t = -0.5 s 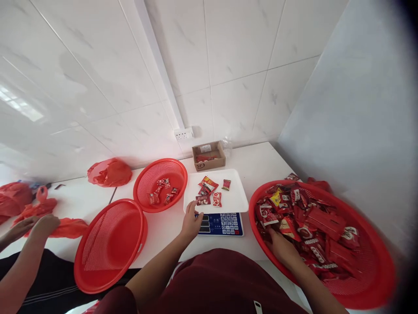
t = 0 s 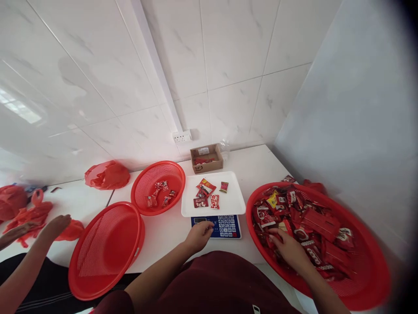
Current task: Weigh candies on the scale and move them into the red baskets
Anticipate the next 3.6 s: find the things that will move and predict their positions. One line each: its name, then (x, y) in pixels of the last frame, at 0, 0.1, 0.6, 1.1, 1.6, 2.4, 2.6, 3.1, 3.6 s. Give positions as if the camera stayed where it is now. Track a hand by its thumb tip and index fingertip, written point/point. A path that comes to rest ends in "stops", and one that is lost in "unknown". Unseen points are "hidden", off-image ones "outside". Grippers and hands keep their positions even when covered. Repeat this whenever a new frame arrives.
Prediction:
red plastic basket: (158, 188) (158, 188) (158, 188) (158, 188) (158, 188) (150, 188) (133, 184) (103, 192) (94, 209)
red plastic basket: (106, 249) (106, 249) (106, 249) (106, 249) (106, 249) (106, 249) (106, 249) (106, 249) (146, 197)
left hand: (211, 230)/(216, 227) (213, 231)/(217, 228) (213, 203)/(205, 189) (228, 199)/(226, 186) (156, 203)/(160, 192) (134, 218)/(137, 213) (134, 210)/(134, 204) (123, 194)/(124, 196) (157, 208)/(156, 199)
right hand: (272, 234)/(268, 232) (272, 233)/(267, 232) (250, 238)/(252, 223) (250, 237)/(251, 224) (250, 238)/(252, 225) (251, 234)/(260, 225) (251, 235)/(260, 226) (252, 235)/(257, 228) (253, 235)/(255, 231)

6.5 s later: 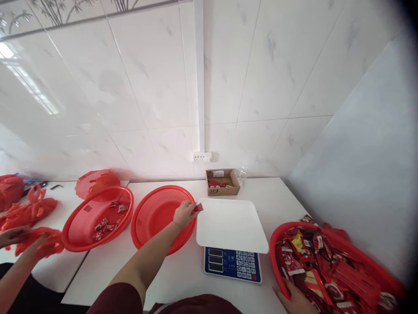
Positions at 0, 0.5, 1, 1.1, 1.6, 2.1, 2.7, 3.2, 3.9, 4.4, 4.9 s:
bunch of red and yellow candy packets: (195, 208) (181, 214) (167, 219) stops
dark red and gold candy packet: hidden hidden hidden hidden hidden hidden (254, 260) (223, 225) (217, 230) stops
bunch of small red candy packets: hidden hidden hidden hidden hidden (318, 283) (270, 269) (253, 252) (232, 224) stops
bright red square candy packet: hidden hidden hidden hidden (296, 267) (325, 278) (266, 247) (256, 235) (246, 220) (251, 220) (251, 220)
left hand: (202, 212)/(201, 208) (180, 220)/(178, 208) (215, 242)/(218, 230) (219, 247)/(223, 235) (235, 259)/(239, 248) (325, 299)/(306, 273) (267, 263)/(267, 260) (223, 223)/(227, 225) (203, 246)/(203, 250) (208, 249)/(206, 252) (210, 252)/(208, 254)
right hand: (275, 286)/(275, 281) (291, 285)/(291, 273) (284, 286)/(287, 273) (283, 285)/(288, 272) (305, 284)/(304, 270) (338, 292)/(327, 272) (279, 257)/(271, 258) (259, 239)/(253, 240) (241, 220)/(240, 224) (241, 241)/(241, 241) (235, 242)/(232, 240)

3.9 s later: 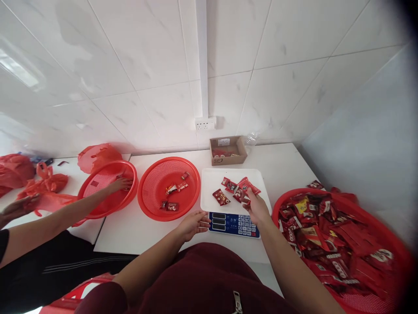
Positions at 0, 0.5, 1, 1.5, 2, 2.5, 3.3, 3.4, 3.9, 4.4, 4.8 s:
large red cartoon snack packet: hidden hidden hidden hidden (313, 217) (280, 222) (223, 196) (218, 196) (202, 187) (201, 188) (214, 201)
left hand: (206, 211)/(207, 215) (211, 214)/(210, 216) (214, 217)/(212, 217) (226, 222)/(222, 222) (234, 226)/(229, 226) (273, 222)/(272, 224) (220, 206)/(220, 200) (215, 204)/(214, 198) (197, 195)/(195, 191) (195, 194)/(192, 191) (207, 205)/(205, 201)
right hand: (246, 187)/(244, 190) (245, 206)/(244, 205) (238, 207)/(235, 205) (306, 224)/(306, 223) (310, 218)/(311, 225) (297, 236)/(297, 242) (278, 232)/(275, 230) (282, 234)/(277, 230) (279, 238)/(277, 235) (277, 246)/(280, 241) (257, 232)/(267, 221)

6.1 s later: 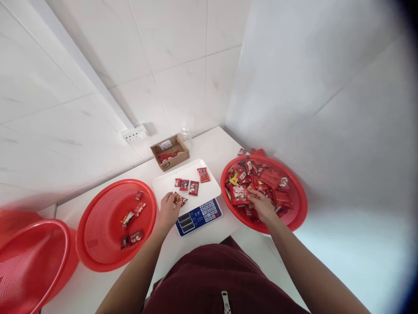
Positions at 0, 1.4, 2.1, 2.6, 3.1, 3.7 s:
red plastic basket: (116, 224) (116, 224) (116, 224) (116, 224) (124, 225) (125, 223)
dark red and gold candy packet: (180, 200) hidden hidden hidden (159, 184) (159, 184)
large red cartoon snack packet: (240, 194) (254, 188) stops
left hand: (179, 202)/(179, 195) (186, 199)/(182, 184) (192, 195)/(185, 180) (195, 195)/(191, 187) (106, 236)/(79, 243) (127, 254)/(124, 253)
right hand: (247, 194)/(247, 191) (234, 204)/(235, 194) (230, 210)/(231, 203) stops

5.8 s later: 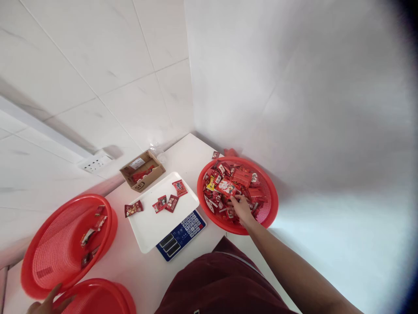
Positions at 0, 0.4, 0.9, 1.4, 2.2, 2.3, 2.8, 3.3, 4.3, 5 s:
red plastic basket: (91, 302) hidden hidden hidden (79, 295) stops
bunch of small red candy packets: (165, 203) (165, 203) (165, 203) (165, 203) (170, 202) (170, 202) (168, 200) (163, 199) (105, 264) (105, 264)
right hand: (230, 196)/(233, 195) (230, 196)/(234, 194) (230, 196)/(234, 194) (226, 198)/(228, 192) (206, 219)/(205, 206) (207, 218)/(205, 205) (207, 218)/(206, 205) (207, 218)/(206, 206) (210, 212)/(210, 206) (225, 191)/(224, 191)

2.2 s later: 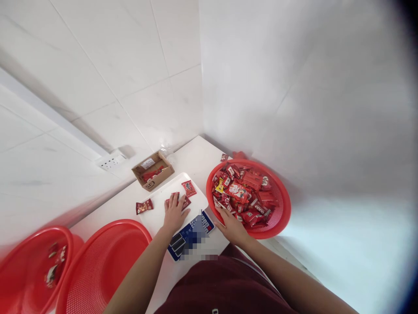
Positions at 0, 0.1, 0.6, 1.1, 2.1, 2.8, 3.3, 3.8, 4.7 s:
bunch of small red candy packets: (179, 201) (179, 201) (177, 200) (173, 198) (118, 256) stops
large red cartoon snack packet: (238, 192) (238, 192) (238, 192) (238, 192) (238, 192) (238, 189) (198, 196) (190, 204) (198, 198)
left hand: (187, 208)/(184, 195) (186, 207)/(184, 195) (180, 205)/(180, 200) (174, 200)/(174, 200) (128, 240)/(123, 231) (154, 219)/(151, 211) (177, 211)/(177, 201) (179, 208)/(178, 197) (162, 207)/(154, 198)
right hand: (215, 221)/(214, 207) (216, 220)/(214, 207) (217, 219)/(215, 207) (216, 219)/(215, 207) (219, 214)/(219, 207) (234, 193)/(233, 193) (201, 203)/(203, 212) (191, 209)/(193, 208) (197, 204)/(200, 206)

